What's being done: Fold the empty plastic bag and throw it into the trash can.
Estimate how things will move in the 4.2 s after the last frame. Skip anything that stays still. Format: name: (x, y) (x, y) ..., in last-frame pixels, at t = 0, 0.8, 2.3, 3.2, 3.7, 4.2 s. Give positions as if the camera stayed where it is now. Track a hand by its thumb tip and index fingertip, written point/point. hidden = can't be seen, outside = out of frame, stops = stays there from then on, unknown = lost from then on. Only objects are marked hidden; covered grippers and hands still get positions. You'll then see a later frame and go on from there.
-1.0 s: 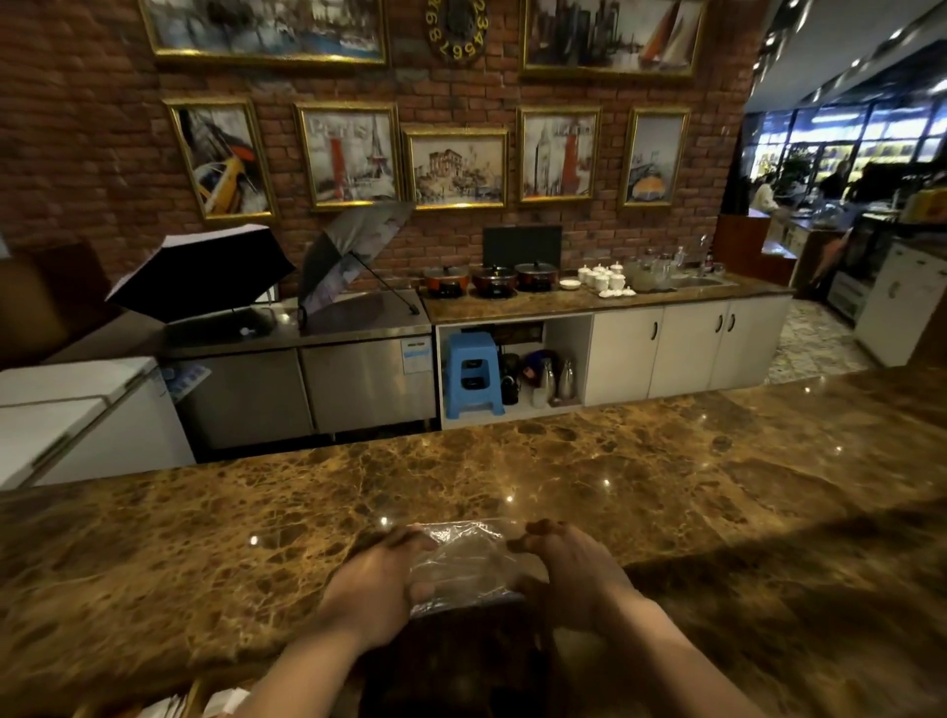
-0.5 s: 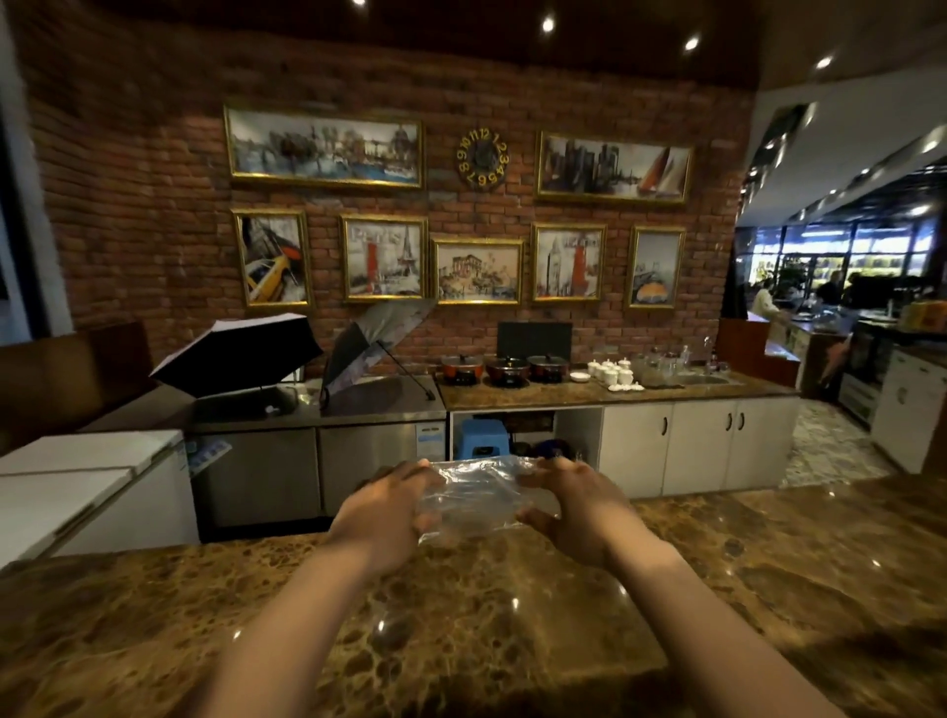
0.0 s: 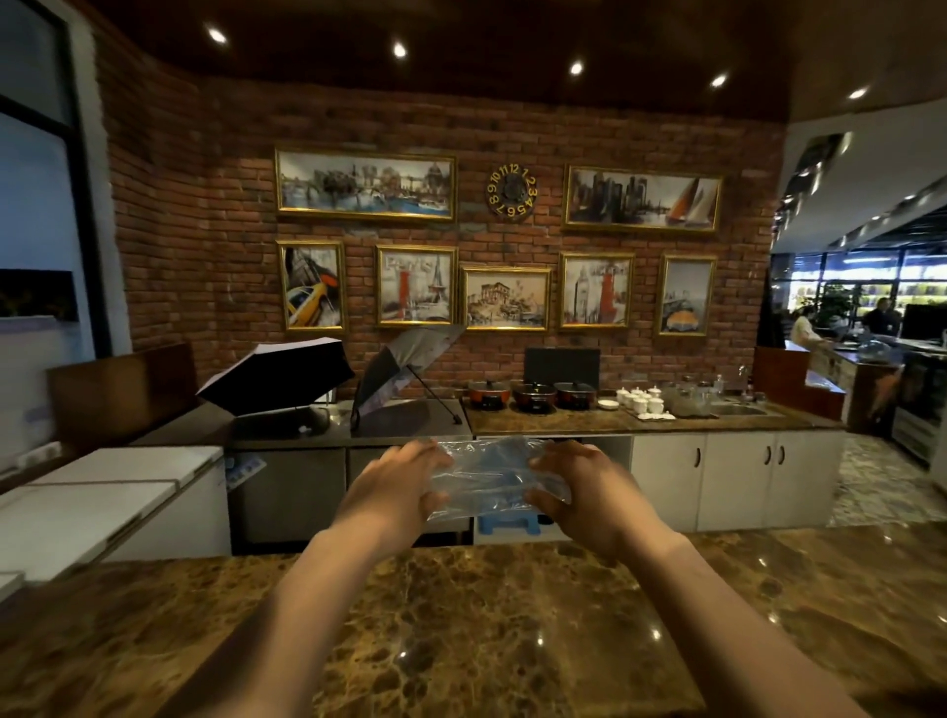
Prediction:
clear plastic bag: (494, 477) (50, 526) hidden hidden hidden hidden
left hand: (445, 483)/(456, 450) outside/(26, 505) unknown
right hand: (528, 488)/(526, 454) (123, 534)/(146, 497) unknown

